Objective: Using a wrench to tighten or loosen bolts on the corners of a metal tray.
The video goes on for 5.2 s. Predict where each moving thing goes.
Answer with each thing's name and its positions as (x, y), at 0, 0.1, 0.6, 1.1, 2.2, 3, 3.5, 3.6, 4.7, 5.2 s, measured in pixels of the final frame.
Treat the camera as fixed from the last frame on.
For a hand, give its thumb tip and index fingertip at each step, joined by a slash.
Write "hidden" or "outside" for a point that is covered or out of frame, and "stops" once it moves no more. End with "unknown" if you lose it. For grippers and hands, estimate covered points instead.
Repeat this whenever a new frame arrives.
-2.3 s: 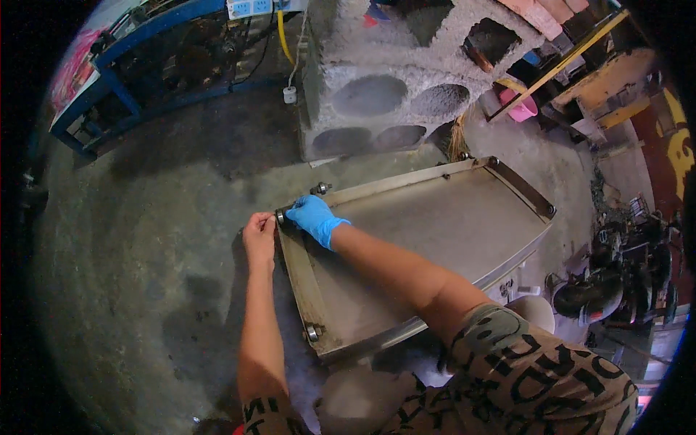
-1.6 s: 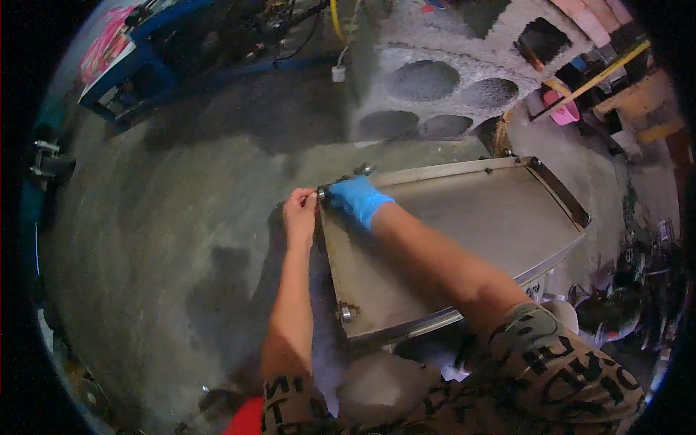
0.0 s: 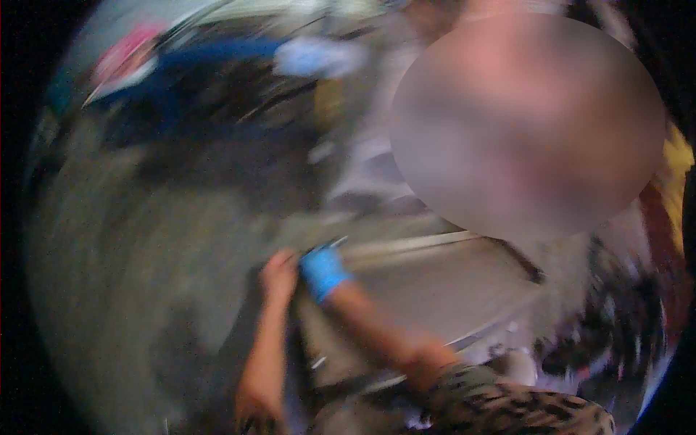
left hand: (290, 261)/(291, 256) (302, 250)/(304, 246) (308, 247)/(308, 237) (299, 253)/(298, 249) (290, 258)/(290, 254) (293, 257)/(292, 252) (296, 256)/(294, 253) (297, 256)/(295, 253) (305, 250)/(301, 246) (303, 254)/(302, 253)
right hand: (308, 262)/(312, 261) (320, 250)/(318, 253) (328, 233)/(327, 238) (316, 242)/(320, 244) (304, 249)/(311, 238) (306, 248)/(313, 239) (308, 248)/(313, 237) (309, 247)/(315, 236) (321, 239)/(319, 238) (317, 246)/(314, 241)

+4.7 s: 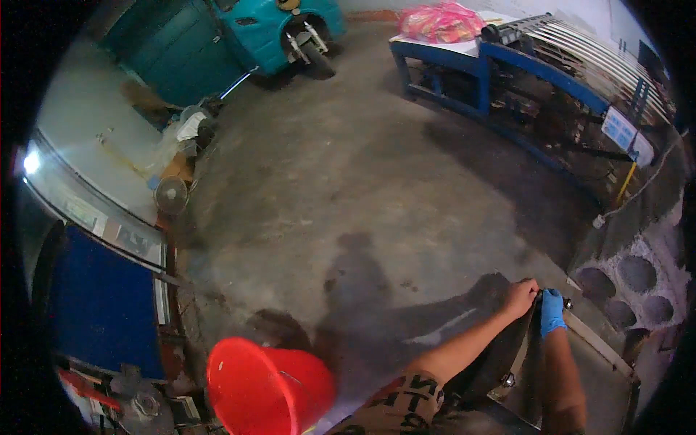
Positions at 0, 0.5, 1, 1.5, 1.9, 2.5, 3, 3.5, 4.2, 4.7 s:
small metal hex wrench: hidden hidden (536, 293) (526, 290) (526, 287) (515, 289) (546, 267) (598, 327) (628, 375) (629, 374)
left hand: (535, 292)/(535, 287) (530, 294)/(530, 292) (527, 293)/(527, 289) (525, 290)/(526, 287) (526, 292)/(527, 289) (521, 293)/(523, 289) (546, 271)/(550, 270) (625, 369)/(631, 363) (627, 374)/(630, 370) (627, 377)/(629, 371)
right hand: (544, 292)/(543, 290) (539, 295)/(539, 290) (536, 293)/(540, 291) (538, 289)/(544, 290) (536, 292)/(542, 292) (533, 297)/(537, 296) (610, 367)/(609, 367) (625, 364)/(622, 364) (631, 380)/(628, 380) (633, 378)/(631, 377)

